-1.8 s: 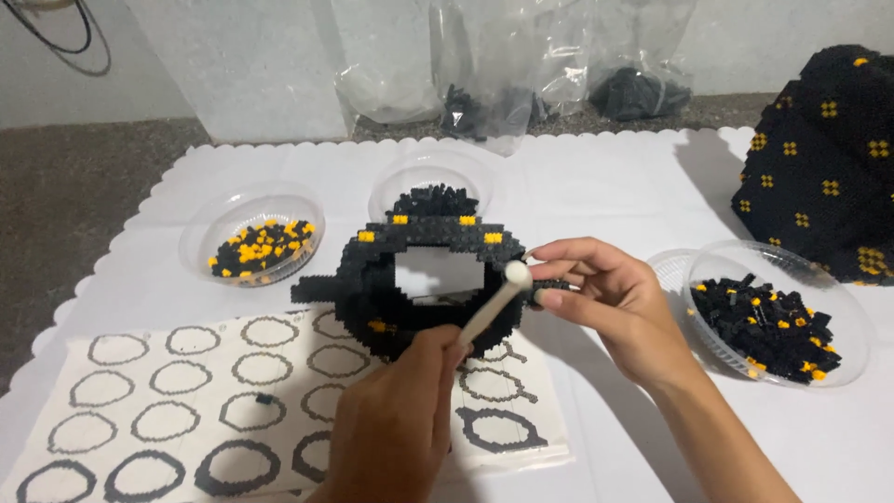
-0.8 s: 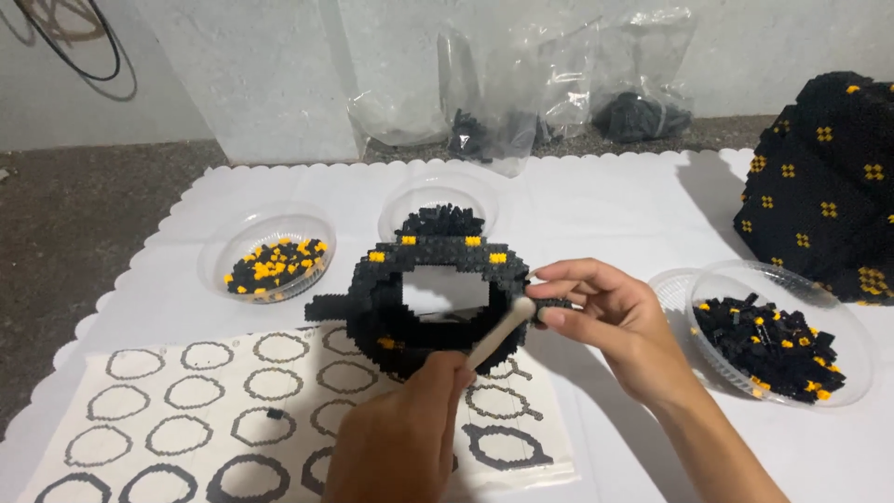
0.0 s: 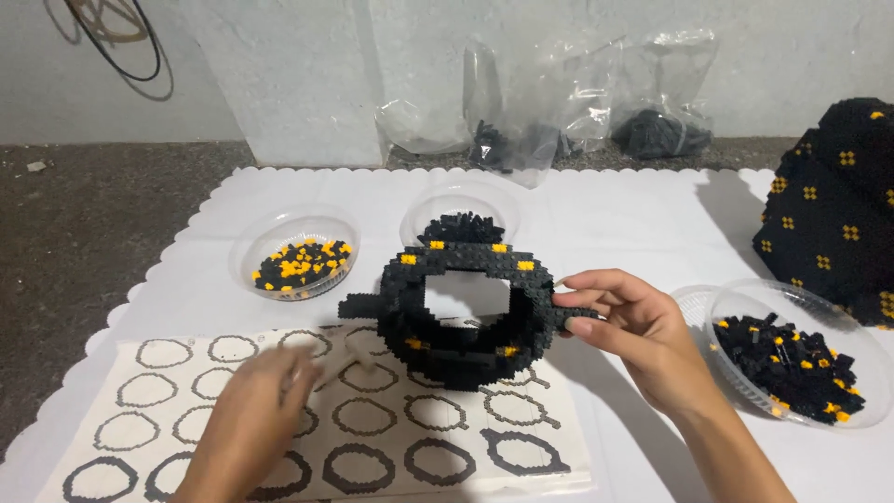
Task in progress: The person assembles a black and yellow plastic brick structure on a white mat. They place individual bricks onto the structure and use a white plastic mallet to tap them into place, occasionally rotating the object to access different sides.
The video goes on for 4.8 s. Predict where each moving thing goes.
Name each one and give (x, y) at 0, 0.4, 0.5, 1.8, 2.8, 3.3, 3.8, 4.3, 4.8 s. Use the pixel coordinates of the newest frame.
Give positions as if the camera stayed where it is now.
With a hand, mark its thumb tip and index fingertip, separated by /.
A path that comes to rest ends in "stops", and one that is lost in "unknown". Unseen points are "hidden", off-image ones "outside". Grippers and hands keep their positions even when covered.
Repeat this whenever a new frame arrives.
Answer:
black and yellow hollow brick structure: (467, 314) (466, 315) (465, 314) (459, 323) (463, 321) (460, 321) (460, 321) (465, 331) (475, 338)
white plastic mallet: (338, 363) (289, 394) stops
clear bowl of mostly black bricks with some yellow: (793, 356) (793, 356) (793, 356) (793, 356) (617, 293) stops
small black brick: hidden hidden hidden hidden hidden hidden (614, 271) (547, 302) (544, 286)
left hand: (316, 355)/(318, 348) (356, 248)/(398, 236) (359, 256)/(412, 242) (408, 379)/(408, 265) (410, 372)/(413, 260) (410, 372)/(413, 260) (407, 373)/(411, 261) (394, 327)/(411, 268) (538, 279)/(535, 275)
right hand: (575, 327)/(568, 287) (577, 327)/(569, 288) (576, 327)/(569, 288) (576, 291)/(520, 243) (584, 353)/(577, 291) (647, 290)/(635, 273) (614, 284)/(616, 252) (554, 307)/(551, 276) (557, 288)/(556, 250)

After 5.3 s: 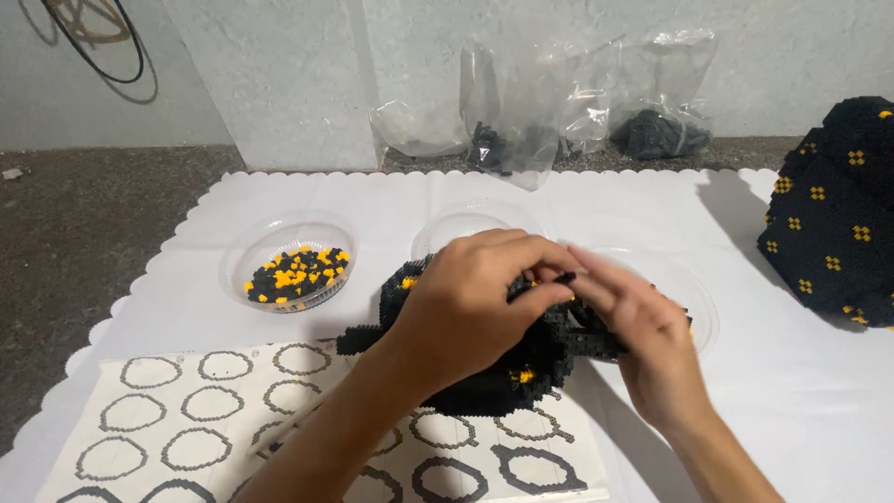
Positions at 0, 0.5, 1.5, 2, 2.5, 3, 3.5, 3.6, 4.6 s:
small black brick: (563, 279) (532, 252) hidden hidden hidden hidden hidden hidden hidden
left hand: (562, 287)/(568, 272) (525, 254)/(545, 249) (538, 302)/(544, 316) (538, 303)/(541, 312) (534, 304)/(539, 314) (523, 303)/(529, 321) (537, 303)/(534, 319) (545, 305)/(541, 316) (551, 324)/(559, 316)
right hand: (608, 314)/(574, 263) (545, 358)/(546, 273) (547, 361)/(542, 269) (546, 361)/(543, 269) (547, 361)/(542, 268) (549, 362)/(540, 268) (550, 361)/(543, 269) (550, 361)/(543, 268) (549, 381)/(537, 276)

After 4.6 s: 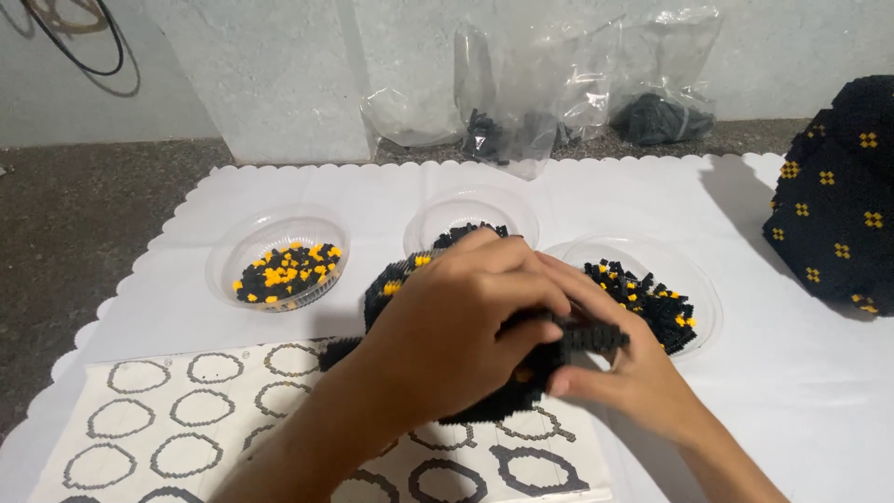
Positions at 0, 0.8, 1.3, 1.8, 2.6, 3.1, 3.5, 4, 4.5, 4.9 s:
white plastic mallet: hidden (291, 422) (291, 422) (291, 422) (291, 422) (272, 410) hidden (522, 312) (524, 297) (536, 305)
left hand: (550, 325)/(559, 317) (553, 318)/(580, 320) (544, 284)/(588, 300) (551, 290)/(594, 301) (253, 385)/(259, 370) (258, 420)/(273, 394) (365, 337)/(377, 347) (495, 286)/(491, 319) (507, 291)/(508, 321) (501, 290)/(499, 320)
right hand: (549, 386)/(535, 273) (551, 387)/(542, 280) (552, 357)/(535, 271) (558, 361)/(536, 288) (548, 356)/(555, 297) (546, 357)/(558, 301) (550, 355)/(558, 298) (552, 355)/(553, 290) stops

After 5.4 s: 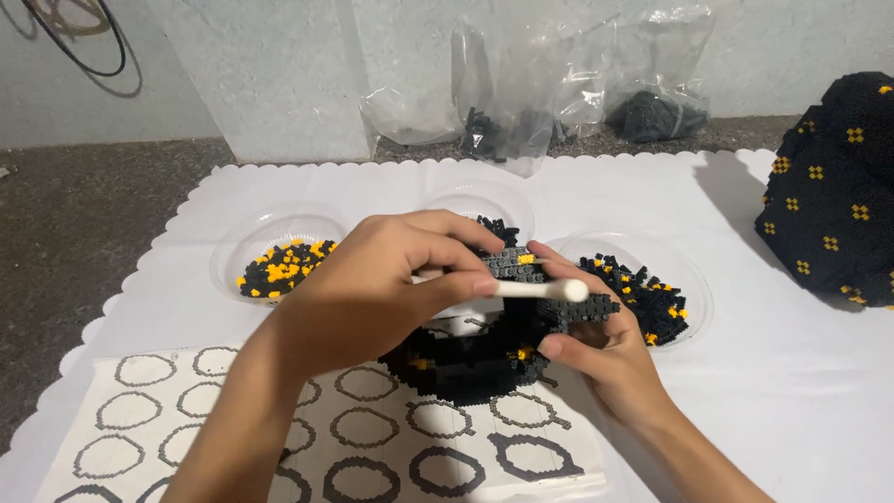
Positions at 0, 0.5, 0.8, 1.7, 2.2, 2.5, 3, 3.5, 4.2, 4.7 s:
black and yellow hollow brick structure: (467, 330) (470, 327) (470, 329) (468, 325) (470, 323) (478, 317) (480, 318) (477, 325) (488, 355) (489, 350)
white plastic mallet: (517, 289) (525, 278) (536, 301) (530, 278) (507, 250) (332, 226) hidden hidden hidden hidden
left hand: (484, 273)/(487, 304) (489, 261)/(495, 288) (501, 282)/(508, 309) (503, 276)/(508, 293) (472, 252)/(475, 261) (250, 267)/(249, 256) (383, 416)/(337, 281) (439, 384)/(398, 243) (432, 368)/(425, 297) (441, 389)/(426, 287)
right hand: (541, 344)/(542, 271) (540, 344)/(539, 257) (539, 341)/(541, 259) (540, 341)/(539, 257) (544, 340)/(542, 258) (544, 341)/(542, 257) (550, 335)/(543, 258) (558, 354)/(555, 245) (558, 347)/(585, 291) (567, 305)/(546, 284)

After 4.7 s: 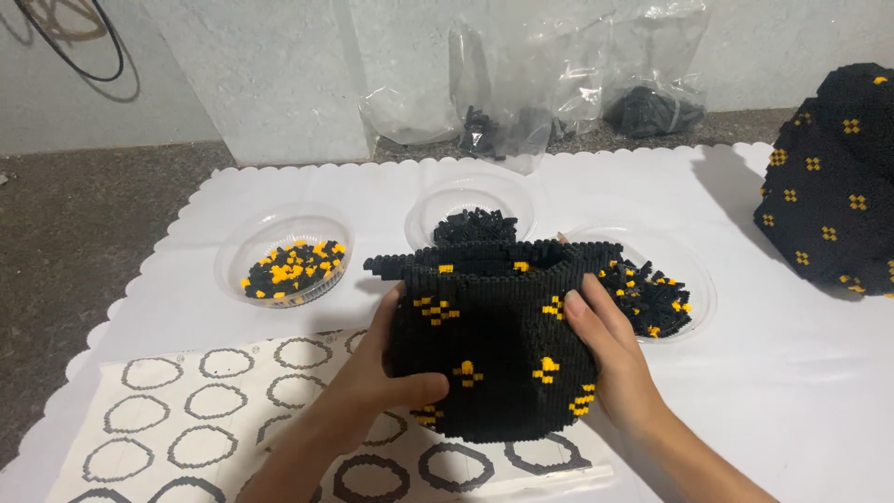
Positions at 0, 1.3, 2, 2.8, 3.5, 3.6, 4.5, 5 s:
black and yellow hollow brick structure: (492, 342) (454, 322) (455, 327) stops
white plastic mallet: hidden hidden (321, 379) (610, 358) (569, 311) (567, 306) (569, 303) (572, 296)
left hand: (445, 382)/(428, 283) (407, 364)/(403, 273) (310, 401)/(311, 369) (564, 406)/(553, 410) (556, 248)/(510, 256) stops
right hand: (568, 297)/(546, 277) (545, 317)/(548, 268) (537, 320)/(541, 285) (582, 371)/(552, 355) (590, 310)/(575, 340) (592, 312)/(574, 339) (585, 315)/(584, 337) (595, 305)/(598, 325)

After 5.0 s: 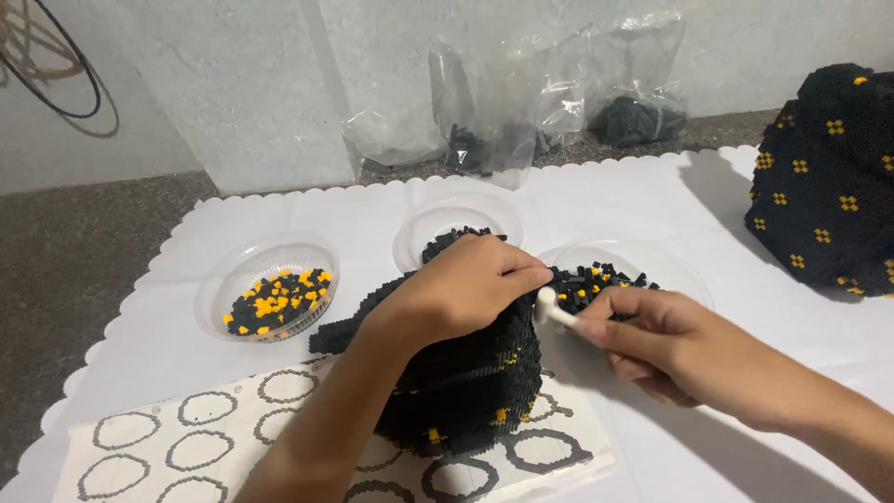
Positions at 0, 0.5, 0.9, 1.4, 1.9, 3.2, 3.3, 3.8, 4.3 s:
black and yellow hollow brick structure: (450, 361) (450, 360) (442, 345) (427, 321) (428, 328) (441, 371) (441, 371) (441, 371) (456, 365)
white plastic mallet: (566, 317) (561, 359) (567, 346) (569, 348) (565, 296) (626, 263) (598, 236) (519, 275) (541, 296)
left hand: (544, 269)/(494, 281) (533, 386)/(518, 278) (476, 353)/(461, 330) (448, 284)/(449, 257) (455, 295)/(459, 267) (527, 320)/(514, 313) (564, 292)/(553, 261) (486, 285)/(505, 274) (493, 324)/(520, 298)
right hand: (590, 326)/(595, 347) (576, 375)/(559, 376) (576, 363)/(551, 363) (575, 368)/(559, 346) (600, 297)/(562, 286) (628, 246)/(589, 255) (605, 236)/(567, 236) (584, 325)/(583, 292) (583, 333)/(569, 300)

